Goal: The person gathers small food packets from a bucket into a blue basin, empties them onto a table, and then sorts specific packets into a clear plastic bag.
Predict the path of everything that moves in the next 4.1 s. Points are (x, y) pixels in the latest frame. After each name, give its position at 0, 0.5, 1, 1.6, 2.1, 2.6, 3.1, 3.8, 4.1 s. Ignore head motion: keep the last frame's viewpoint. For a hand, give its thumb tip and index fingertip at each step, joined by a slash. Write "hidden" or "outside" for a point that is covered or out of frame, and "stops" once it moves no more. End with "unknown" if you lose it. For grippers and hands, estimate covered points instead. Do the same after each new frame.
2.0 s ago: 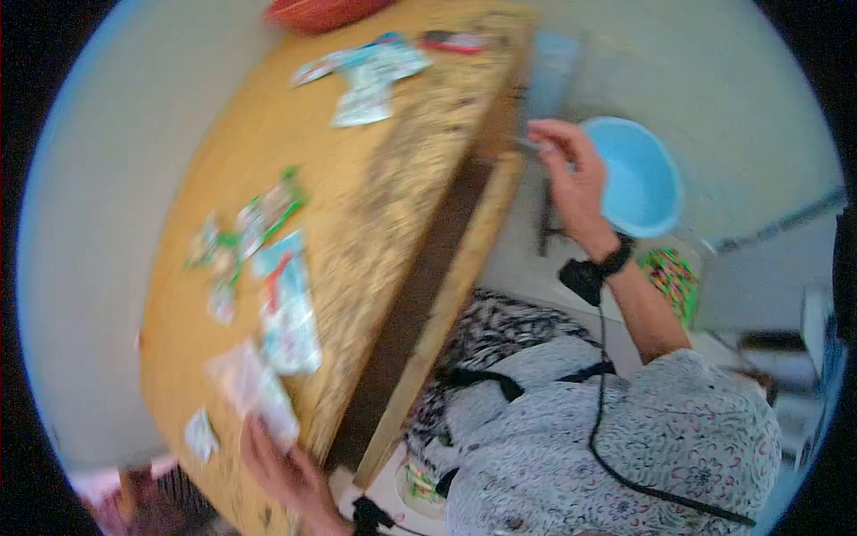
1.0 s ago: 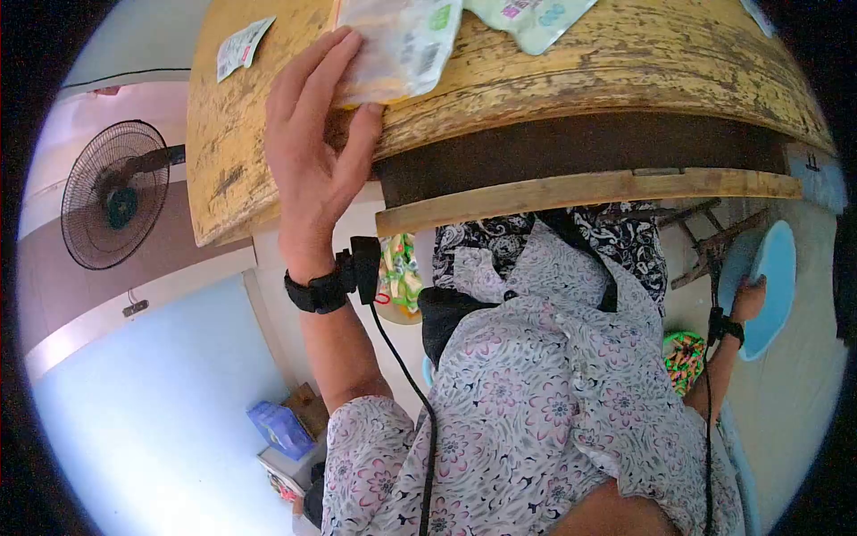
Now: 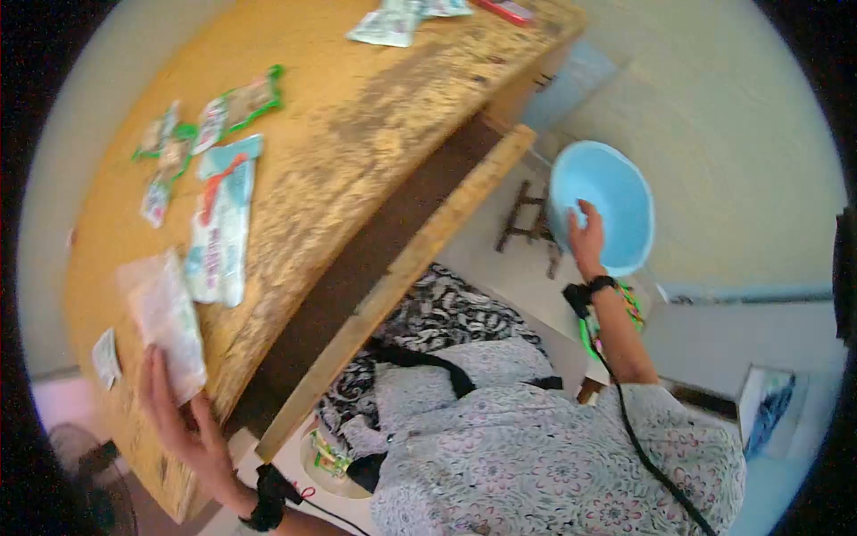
clear bag of yellow snack packets: (163, 322) (179, 310) (217, 140) (165, 62) stops
light blue basin with printed bottom: hidden hidden hidden (438, 507) (438, 507) (438, 507) (457, 489) (469, 482) (467, 484)
pile of small food packets: hidden hidden hidden (432, 505) (432, 505) (432, 505) (455, 492) (468, 484) (465, 488)
single clear plastic bag: hidden hidden hidden hidden (467, 491) (467, 491) (467, 491) (485, 474) (479, 482)
left hand: (187, 392)/(158, 352) (186, 399)/(148, 354) (180, 222)/(155, 160) (245, 519)/(239, 510) (399, 527)/(401, 519) (459, 506)/(460, 501) (499, 449)/(506, 441) (497, 445)/(499, 427) (490, 443)/(485, 430)
right hand: (569, 212)/(579, 201) (523, 158)/(497, 136) (337, 391)/(297, 391) (317, 451)/(285, 474) (276, 502)/(260, 517) (250, 466)/(241, 488) (256, 530)/outside (260, 502)/(253, 510) (252, 470)/(248, 482)

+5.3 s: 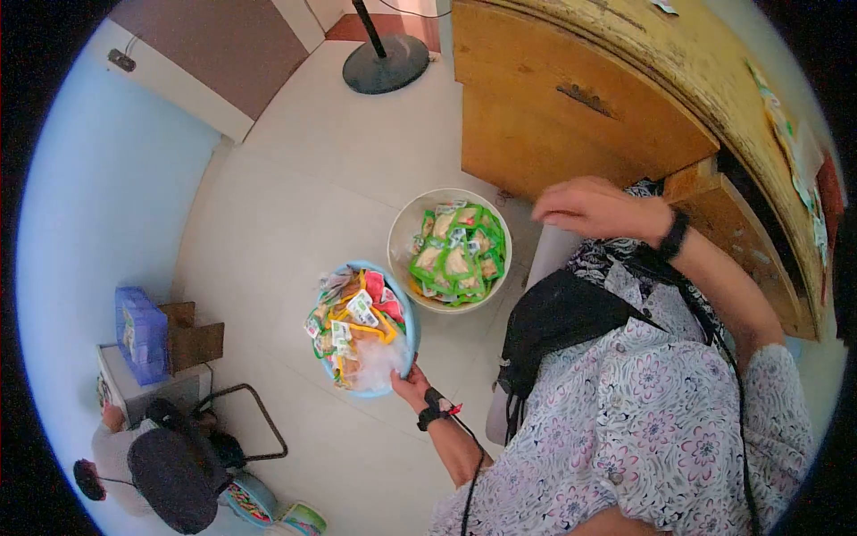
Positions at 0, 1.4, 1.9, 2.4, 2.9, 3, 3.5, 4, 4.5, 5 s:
light blue basin with printed bottom: (366, 328) (399, 221) hidden hidden hidden hidden hidden hidden hidden hidden
pile of small food packets: (356, 315) (385, 194) hidden hidden hidden hidden (750, 37) (750, 28) hidden hidden
single clear plastic bag: (378, 362) (340, 348) (183, 419) hidden hidden hidden hidden hidden hidden hidden
left hand: (391, 367)/(390, 355) (346, 379)/(326, 366) (194, 268)/(178, 240) unknown
right hand: (550, 221)/(540, 217) (477, 202)/(449, 158) (672, 140)/(610, 21) unknown

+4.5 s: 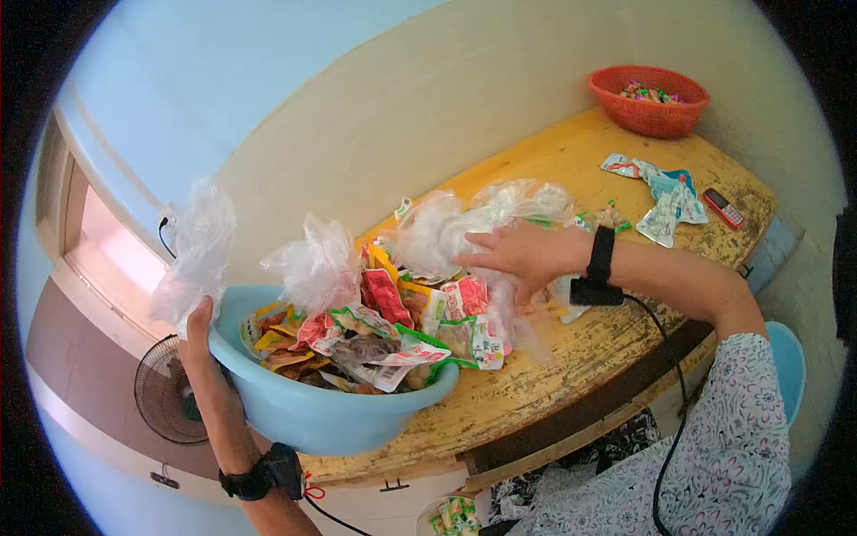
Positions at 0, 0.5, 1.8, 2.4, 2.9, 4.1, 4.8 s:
light blue basin with printed bottom: (328, 373) (322, 371) (309, 363) (307, 364) (311, 369) stops
pile of small food packets: (382, 328) (373, 330) (400, 313) (397, 317) (404, 324) (396, 329) (392, 332)
single clear plastic bag: (195, 255) (200, 258) (171, 255) (165, 261) (156, 292) (173, 294) (162, 324)
bunch of clear plastic bags: (449, 241) (451, 242) (588, 378) (580, 401) (576, 431) (577, 439) (577, 439)
left hand: (201, 301)/(220, 305) (200, 305)/(207, 297) (187, 291)/(201, 288) (184, 297)/(197, 288) (182, 309)/(202, 305) (189, 323)/(209, 312) (180, 343)/(192, 330)
right hand: (518, 299)/(456, 253) (468, 253)/(414, 215) (609, 408)/(601, 393) (592, 448)/(576, 413) (589, 438)/(584, 413) (542, 240)/(504, 216) (525, 217)/(511, 199)

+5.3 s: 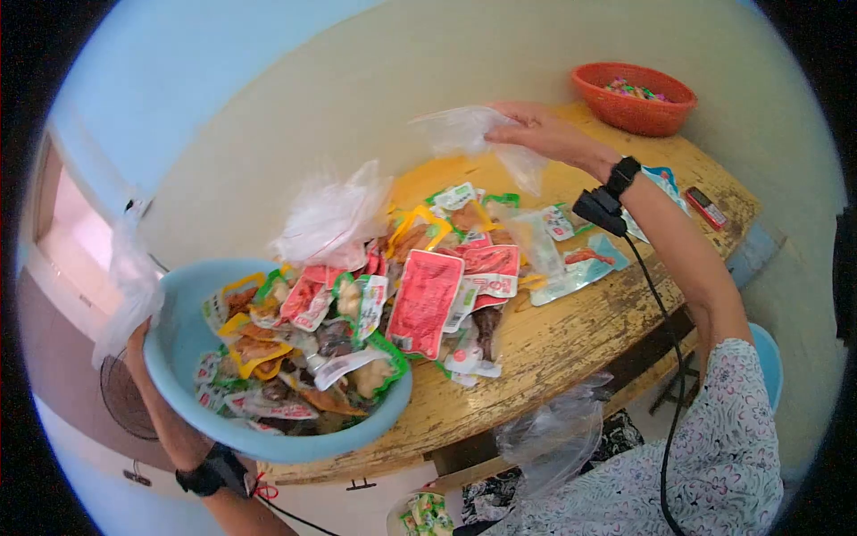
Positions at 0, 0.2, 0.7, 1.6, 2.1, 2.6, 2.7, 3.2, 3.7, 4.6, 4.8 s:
light blue basin with printed bottom: (274, 362) (277, 360) (275, 365) (276, 361) (279, 360) (281, 366) (281, 369) (284, 368) (268, 373) (271, 376) (273, 380)
pile of small food packets: (355, 315) (355, 309) (340, 333) (355, 322) (356, 309) (357, 314) (359, 316) (352, 315) (374, 312) (358, 326) (324, 341)
single clear plastic bag: (130, 288) (140, 279) (164, 279) (133, 296) (117, 288) (115, 300) (118, 302) (118, 307) (137, 300) (124, 348) (133, 355)
bunch of clear plastic bags: (335, 217) (335, 217) (323, 232) (417, 151) (560, 395) (560, 390) (553, 392) (541, 404) (603, 376) (597, 367) (597, 367)
left hand: (151, 337)/(147, 314) (154, 317)/(153, 297) (143, 303)/(153, 284) (144, 360)/(142, 323) (145, 356)/(135, 323) (146, 363)/(133, 328) (150, 366)/(136, 331) (152, 361)/(134, 325) (163, 382)/(137, 337) (174, 395)/(129, 364) (165, 399)/(140, 361)
right hand: (485, 138)/(474, 120) (410, 144)/(392, 112) (336, 265)/(309, 221) (480, 170)/(472, 142) (628, 396)/(619, 393) (586, 404)/(584, 403) (574, 403)/(579, 401) (569, 419)/(568, 414) (657, 399)/(672, 378) (587, 431)/(587, 400) (353, 364)/(262, 296)

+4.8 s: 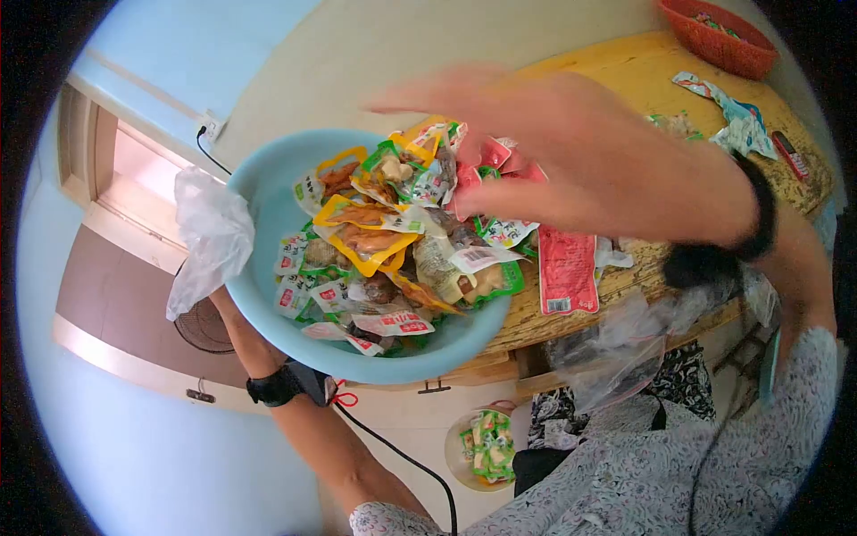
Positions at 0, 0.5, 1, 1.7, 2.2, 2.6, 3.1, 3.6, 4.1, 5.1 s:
light blue basin with printed bottom: (364, 257) (362, 257) (369, 238) (357, 144) (373, 82) (320, 105) (289, 220) (310, 443) (405, 488) (472, 459)
pile of small food packets: (415, 234) (433, 232) (447, 210) (483, 148) (547, 119) (566, 155) stops
single clear plastic bag: (210, 239) (279, 139) (637, 147) (644, 225) (656, 211) (660, 216) (648, 223) (663, 208) (664, 204) (666, 197)
left hand: (242, 279)/(217, 248) (182, 225)/(236, 197) (239, 173)/(240, 164) outside outside (275, 6)/outside (189, 242)/(170, 232) (266, 497)/(252, 491) (392, 532)/(383, 527) (449, 506)/(437, 510)
right hand: (478, 189)/(390, 101) (340, 102)/(343, 100) (692, 159)/(683, 164) (674, 268)/(675, 256) (679, 261)/(679, 249) (677, 251)/(678, 242) (673, 246)/(667, 226) (685, 232)/(680, 209) (682, 227)/(678, 204) (676, 232)/(675, 202)

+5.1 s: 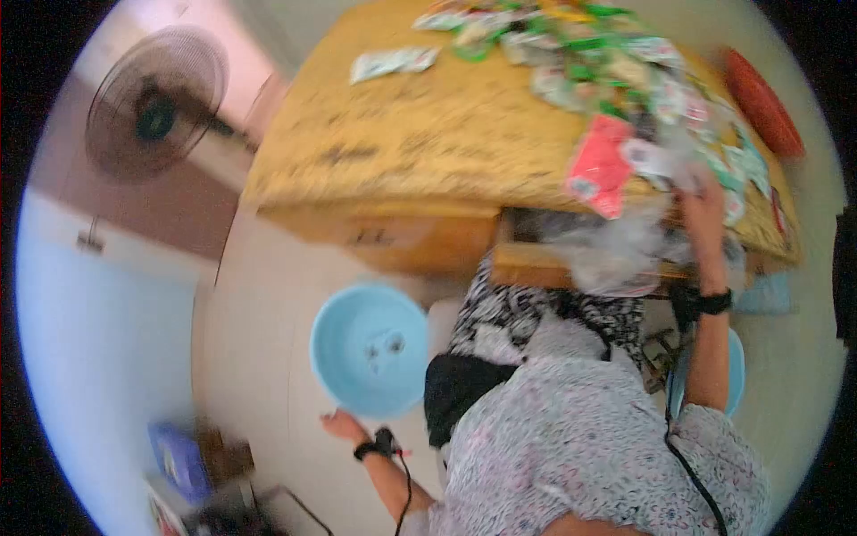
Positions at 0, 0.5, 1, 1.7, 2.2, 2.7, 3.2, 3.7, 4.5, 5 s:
pile of small food packets: (596, 67) (596, 67) (596, 67) (614, 55) (582, 32) (560, 14) (586, 15) stops
single clear plastic bag: (680, 154) (702, 159) (722, 168) (687, 135) (611, 94) (574, 49) (657, 54) (550, 116) (602, 114) (584, 120)
bunch of clear plastic bags: (609, 255) (609, 255) (632, 241) (581, 247) stops
left hand: (334, 409)/(319, 413) (573, 281)/(601, 243) (637, 270)/(600, 243) (639, 224)/(664, 180) (542, 93)/(564, 74) (507, 55)/(524, 41) (598, 58)/outside (531, 127)/(518, 101) (567, 137)/(546, 70) (482, 96)/(490, 91)
right hand: (677, 186)/(685, 163) (701, 180)/(699, 167) (727, 190)/(726, 183) (700, 192)/(692, 172) (624, 116)/(618, 110) (591, 67)/(583, 67) (690, 62)/(656, 46) (707, 204)/(703, 167) (647, 105)/(636, 95) (662, 128)/(651, 131)

